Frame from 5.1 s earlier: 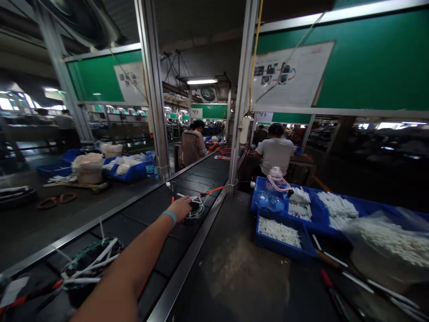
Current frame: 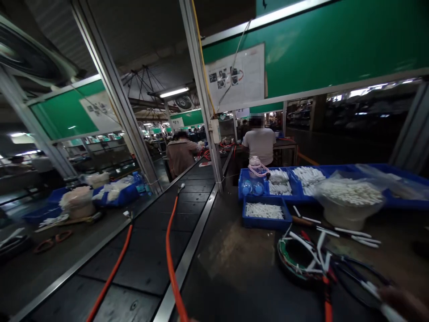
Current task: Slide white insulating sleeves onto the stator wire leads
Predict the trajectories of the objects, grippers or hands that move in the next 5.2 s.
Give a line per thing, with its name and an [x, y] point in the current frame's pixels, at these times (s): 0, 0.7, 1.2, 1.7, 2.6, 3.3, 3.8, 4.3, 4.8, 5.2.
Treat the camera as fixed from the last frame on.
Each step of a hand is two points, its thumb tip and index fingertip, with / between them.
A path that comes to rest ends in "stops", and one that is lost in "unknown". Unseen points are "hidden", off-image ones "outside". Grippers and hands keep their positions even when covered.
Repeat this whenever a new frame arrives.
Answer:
stator with orange cable: hidden [330, 274] [328, 267] [326, 275] [281, 290] [284, 289] [285, 291] [283, 283] [284, 269] [275, 277]

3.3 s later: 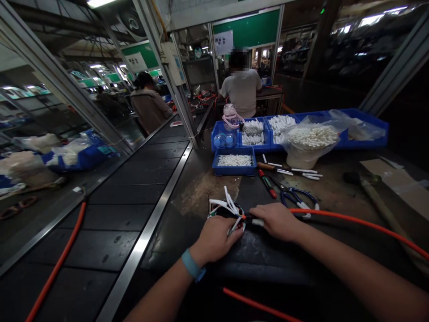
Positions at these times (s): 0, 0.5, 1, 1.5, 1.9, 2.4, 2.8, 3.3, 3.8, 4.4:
stator with orange cable: [226, 220] [227, 221] [224, 216] [225, 206] [216, 213] [218, 220] [223, 219] [224, 218] [224, 217] [228, 215]
thin white tie strip: hidden hidden hidden hidden hidden hidden [256, 254] [250, 245] hidden hidden
left hand: [241, 233]/[238, 227] [239, 238]/[239, 219] [235, 234]/[238, 232] [234, 229]/[240, 230] [235, 231]/[239, 232] [238, 238]/[240, 230] [230, 249]/[222, 221] [236, 241]/[232, 226] [227, 224]/[237, 223] [240, 232]/[247, 229]
right hand: [256, 220]/[250, 217] [257, 225]/[250, 221] [256, 233]/[238, 230] [305, 155]/[302, 150] [323, 144]/[320, 140] [309, 186]/[309, 180] [299, 300]/[285, 292] [276, 277]/[264, 274] [244, 239]/[249, 235] [244, 238]/[249, 235]

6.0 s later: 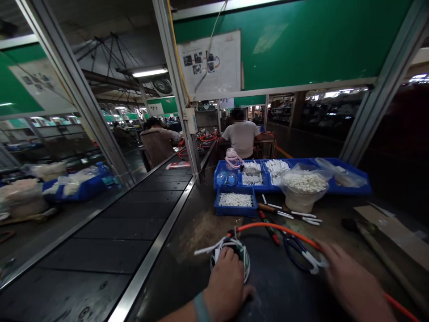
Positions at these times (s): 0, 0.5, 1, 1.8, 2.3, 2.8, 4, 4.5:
stator with orange cable: [231, 260] [224, 259] [227, 261] [233, 268] [234, 273] [235, 270] [237, 273] [234, 268]
left hand: [254, 295]/[239, 273] [243, 283]/[244, 249] [217, 283]/[225, 267] [231, 294]/[236, 267] [231, 299]/[233, 263] [235, 293]/[241, 265] [252, 301]/[238, 285] [247, 297]/[238, 258]
right hand: [329, 266]/[313, 242] [272, 235]/[264, 232] [265, 298]/[242, 273] [269, 291]/[245, 268] [267, 314]/[253, 296] [252, 306]/[237, 294] [259, 281]/[254, 287] [243, 289]/[240, 286]

